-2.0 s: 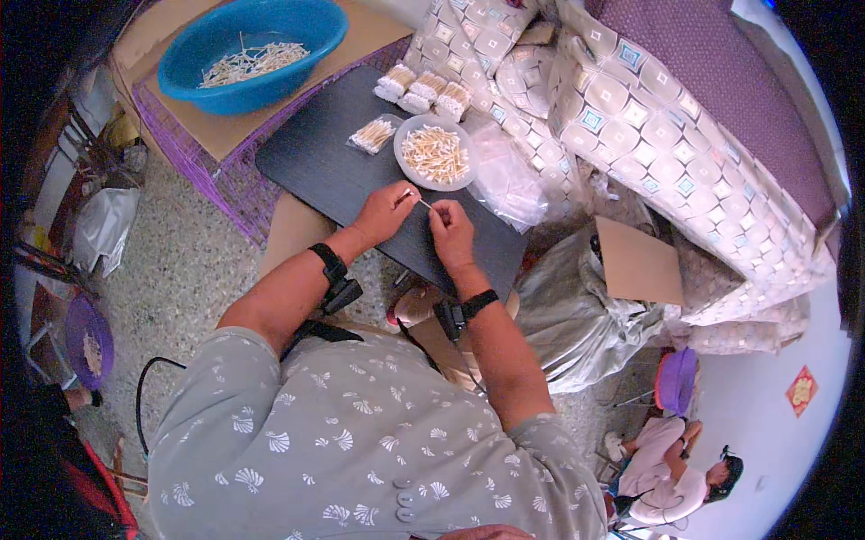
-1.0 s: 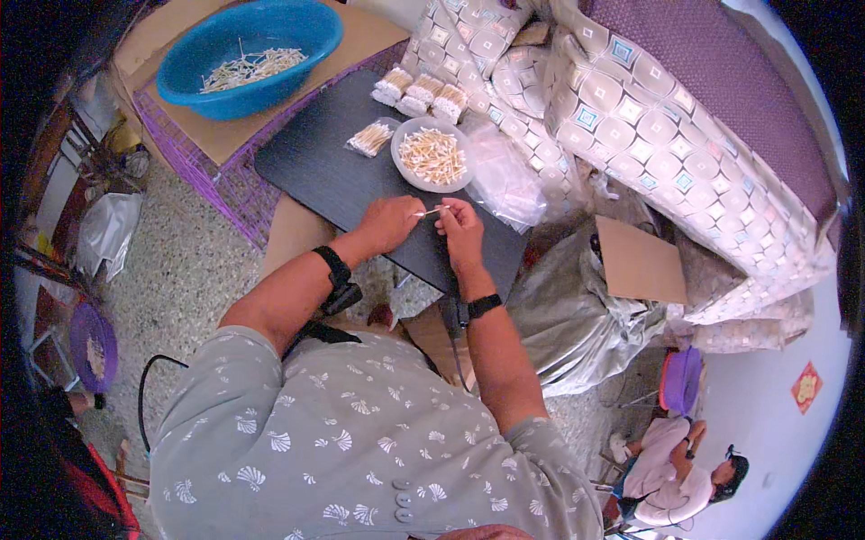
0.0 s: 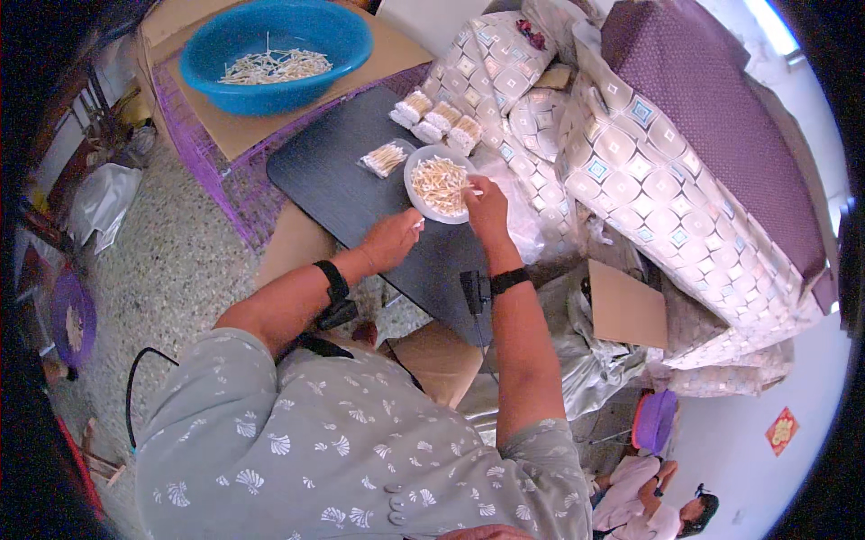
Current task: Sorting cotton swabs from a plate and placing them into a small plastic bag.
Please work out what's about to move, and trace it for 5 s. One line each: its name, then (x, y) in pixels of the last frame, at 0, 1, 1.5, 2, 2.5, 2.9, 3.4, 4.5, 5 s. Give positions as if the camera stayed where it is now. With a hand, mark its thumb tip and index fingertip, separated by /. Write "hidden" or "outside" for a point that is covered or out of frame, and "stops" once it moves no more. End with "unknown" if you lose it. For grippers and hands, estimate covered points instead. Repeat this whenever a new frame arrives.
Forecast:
single wooden cotton swab: (472, 190) (429, 239) stops
right hand: (468, 189)/(473, 178) (431, 246)/(432, 243) stops

